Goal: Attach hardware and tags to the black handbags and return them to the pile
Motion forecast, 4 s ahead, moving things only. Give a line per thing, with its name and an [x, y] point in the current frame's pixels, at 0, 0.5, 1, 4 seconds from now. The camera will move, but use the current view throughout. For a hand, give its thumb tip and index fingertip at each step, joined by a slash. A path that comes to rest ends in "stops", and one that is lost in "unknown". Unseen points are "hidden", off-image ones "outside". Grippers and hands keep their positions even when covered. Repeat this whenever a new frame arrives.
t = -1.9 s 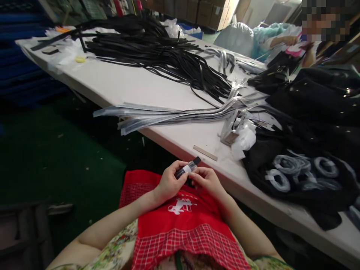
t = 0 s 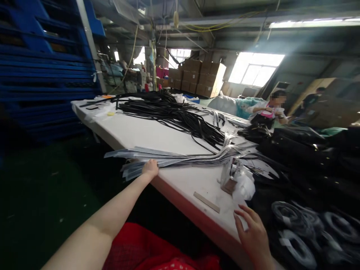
long strap in silvery plastic wrap: [160, 164] [166, 170] [184, 179] hidden
flat tan strip: [206, 202] [206, 202] [209, 193] [218, 197]
left hand: [157, 168]/[157, 165] [160, 180]/[160, 179] [170, 196]/[169, 202] unknown
right hand: [235, 216]/[234, 212] [210, 211]/[206, 211] [209, 196]/[206, 194] unknown

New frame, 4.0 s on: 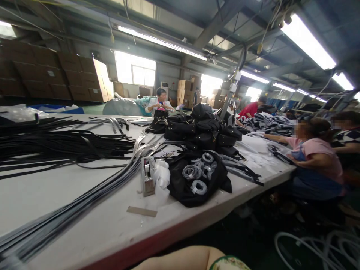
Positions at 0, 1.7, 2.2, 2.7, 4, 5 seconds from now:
long strap in silvery plastic wrap: hidden [96, 254] [93, 264] outside outside outside
flat tan strip: [142, 211] [142, 211] [142, 211] [142, 211] [142, 211] [143, 198]

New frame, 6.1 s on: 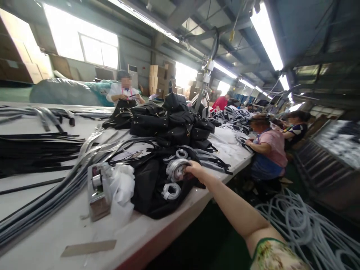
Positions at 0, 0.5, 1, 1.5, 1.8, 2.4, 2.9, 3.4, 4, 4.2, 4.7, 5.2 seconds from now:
coiled black strap in clear wrap: [178, 170] [235, 129] [232, 146] hidden hidden hidden hidden hidden hidden hidden hidden hidden
flat tan strip: [89, 248] [89, 248] [89, 248] [89, 248] [89, 248] [83, 259] [85, 256] [78, 244] stops
short piece of tape: hidden hidden hidden hidden hidden hidden hidden [92, 216] outside outside outside outside
right hand: [183, 174]/[182, 171] [234, 141]/[234, 143] [182, 175]/[182, 175] [108, 194]/[111, 198] [95, 207]/[100, 207] [91, 261]/[95, 258] [95, 250]/[99, 250] [91, 233]/[94, 228] outside outside outside outside

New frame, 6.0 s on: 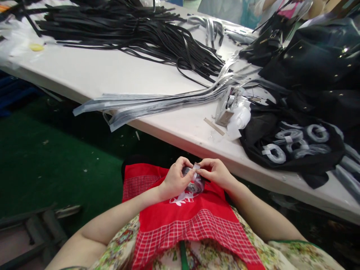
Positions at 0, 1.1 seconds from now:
long strap in silvery plastic wrap: [193, 182] [193, 166]
left hand: [196, 169]/[192, 168] [199, 171]/[199, 164]
right hand: [196, 171]/[195, 171] [230, 103]/[230, 110]

